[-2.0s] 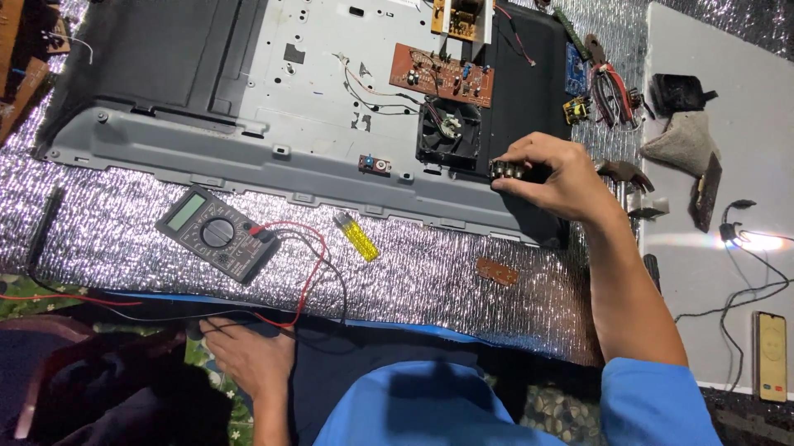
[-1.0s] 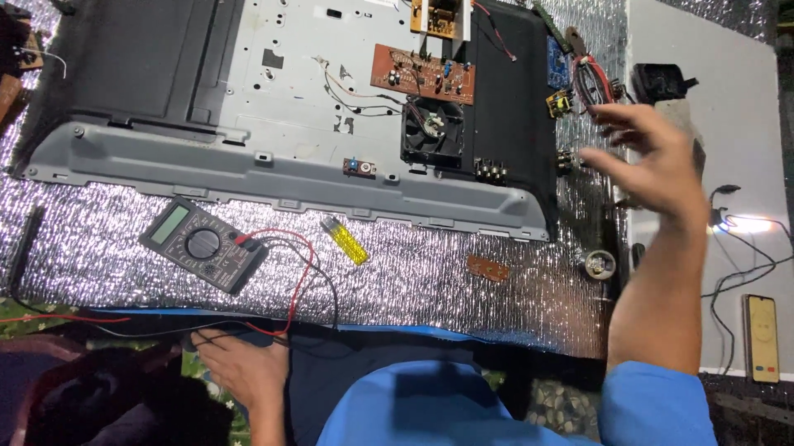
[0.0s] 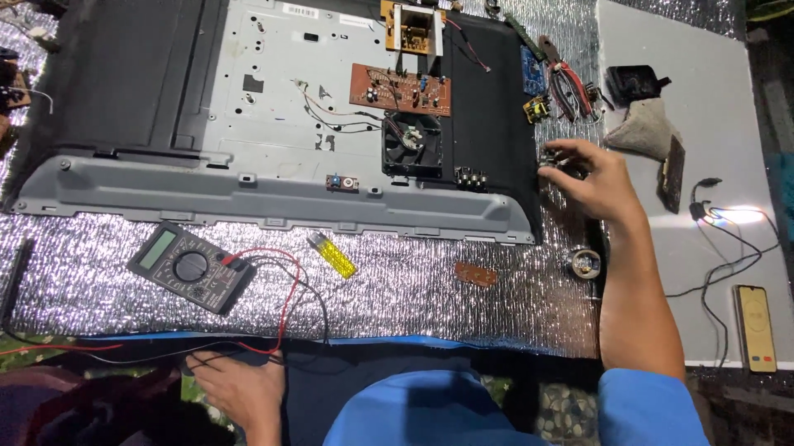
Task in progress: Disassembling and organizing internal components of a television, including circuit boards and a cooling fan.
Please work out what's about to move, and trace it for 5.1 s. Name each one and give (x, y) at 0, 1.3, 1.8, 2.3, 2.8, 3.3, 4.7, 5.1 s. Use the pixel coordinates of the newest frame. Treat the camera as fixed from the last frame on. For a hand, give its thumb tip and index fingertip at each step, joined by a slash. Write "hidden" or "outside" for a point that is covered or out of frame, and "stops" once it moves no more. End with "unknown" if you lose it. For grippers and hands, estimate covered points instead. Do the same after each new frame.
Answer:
black RCA jack block: (547, 159) (511, 159) (494, 175) (496, 177) (492, 177) (499, 179) stops
small yellow power board: (536, 109) (536, 109) (536, 109) (536, 109) (536, 109) (536, 109) (529, 99) (443, 180)
left hand: (275, 345)/(190, 355) (276, 349)/(190, 352) (275, 344)/(190, 352) (278, 347)/(190, 354) (279, 349)/(192, 354) (279, 347)/(193, 353) (276, 340)/(194, 354) (204, 398)/(162, 391)
right hand: (544, 174)/(545, 144) (526, 167)/(516, 144) (515, 180)/(502, 162) (498, 187)/(494, 165) (480, 192)/(481, 167) (493, 188)/(491, 152) (537, 123)/(549, 92) (467, 208)/(464, 186)

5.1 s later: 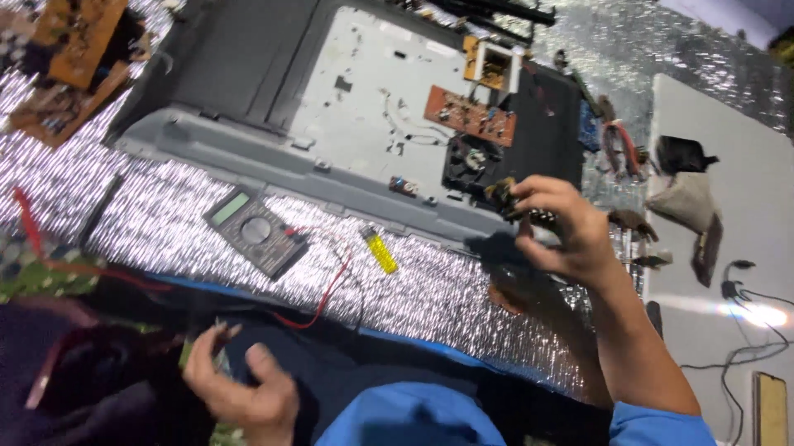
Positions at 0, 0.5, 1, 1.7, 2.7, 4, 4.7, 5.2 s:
small yellow power board: (504, 198) (426, 257) (429, 277) (491, 211) (459, 38) (439, 69) stops
left hand: (247, 348)/(210, 333) (392, 270)/(389, 267) (383, 282)/(376, 302) (328, 289)/(332, 322) (269, 330)/(230, 332) (265, 330)/(214, 329) stops
right hand: (518, 230)/(522, 208) (448, 286)/(440, 271) (445, 292)/(427, 281) (488, 240)/(486, 191) (458, 58)/(451, 23) (530, 50)/(533, 13) (578, 151)/(584, 137) (573, 150)/(588, 150)

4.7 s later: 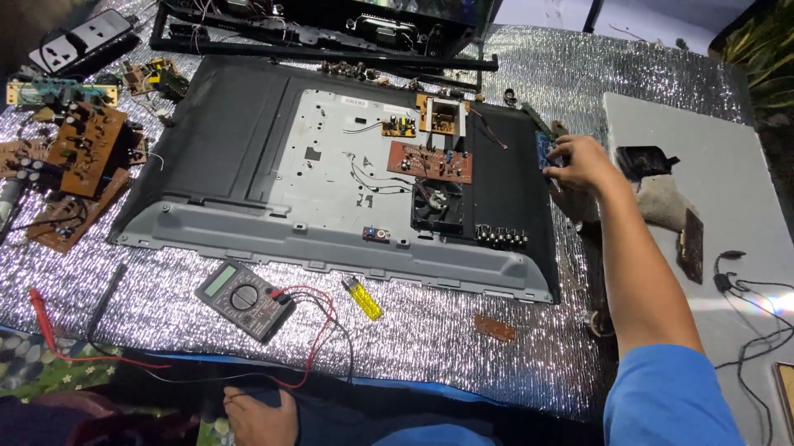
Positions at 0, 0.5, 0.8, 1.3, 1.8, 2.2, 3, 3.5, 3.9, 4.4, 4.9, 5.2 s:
blue circuit board: (546, 151) (544, 159) (548, 164) (543, 179) (548, 175) (552, 104) (343, 149) (355, 140) (364, 213) stops
right hand: (544, 173)/(548, 160) (537, 174)/(553, 171) (540, 177)/(561, 165) (537, 173)/(547, 175) (539, 172)/(559, 162) (557, 96)/(555, 74) (359, 137)/(340, 127) (370, 139)/(354, 117) (378, 202)/(359, 192) (389, 219)/(377, 197) (393, 223)/(385, 201) (393, 221)/(390, 199)

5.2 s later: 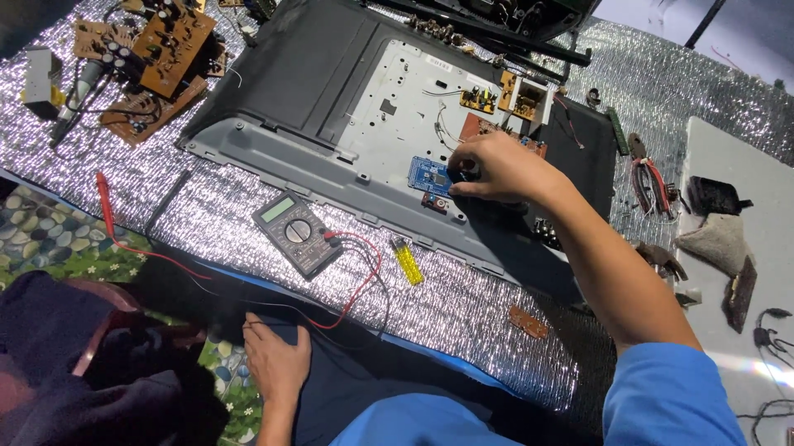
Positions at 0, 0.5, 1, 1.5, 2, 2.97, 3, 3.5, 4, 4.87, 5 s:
large orange-brown circuit board with capacitors: (172, 48) (172, 48) (172, 48) (172, 48) (172, 48) (172, 48) (172, 48) (172, 48) (164, 63) outside outside
left hand: (299, 327)/(245, 315) (298, 327)/(245, 316) (298, 327)/(245, 315) (297, 327)/(244, 316) (297, 327)/(245, 316) (299, 329)/(246, 317) (299, 330)/(248, 317) (302, 327)/(245, 317) (288, 322)/(236, 324) stops
right hand: (452, 193)/(454, 171) (453, 191)/(456, 173) (451, 192)/(458, 172) (453, 192)/(455, 163) (454, 185)/(460, 159) (478, 109)/(482, 83) (478, 111)/(481, 85) (350, 53)/(346, 2) (177, 83)/(158, 22) outside outside

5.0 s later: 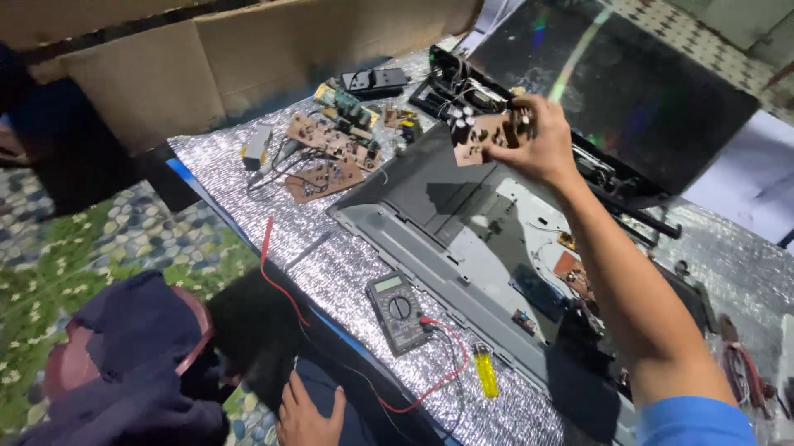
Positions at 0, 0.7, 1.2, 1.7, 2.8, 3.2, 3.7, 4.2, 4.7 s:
large orange-brown circuit board with capacitors: (489, 135) (512, 187) (516, 185) (528, 189) (509, 212) (505, 208) (504, 207) (505, 207) (498, 214)
right hand: (490, 145)/(514, 102) (504, 196)/(527, 184) (515, 210)/(529, 188) (526, 214)/(541, 195) (515, 241)/(533, 217) (507, 236)/(525, 213) (507, 237)/(512, 206) (505, 234)/(508, 204) (460, 180)/(466, 151)

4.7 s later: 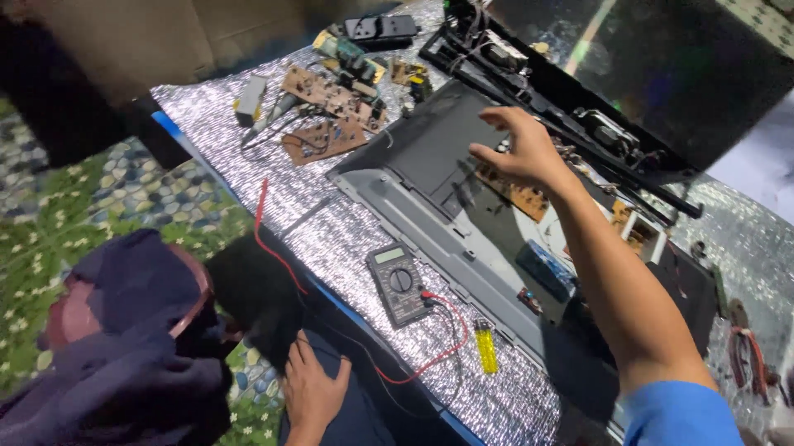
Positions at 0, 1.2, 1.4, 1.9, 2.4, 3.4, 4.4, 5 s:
dark green circuit board: (357, 62) (357, 62) (354, 64) (361, 69) (383, 49) (528, 121) (473, 110) (470, 117)
left hand: (344, 357)/(298, 334) (332, 356)/(287, 344) (331, 357)/(286, 345) (331, 353)/(285, 343) stops
right hand: (472, 147)/(481, 115) (378, 104)/(380, 85) (368, 107)/(364, 90) (364, 96)/(378, 66) (403, 43)/(402, 48) (537, 125)/(540, 110) (453, 128)/(479, 102) (454, 135)/(475, 106)

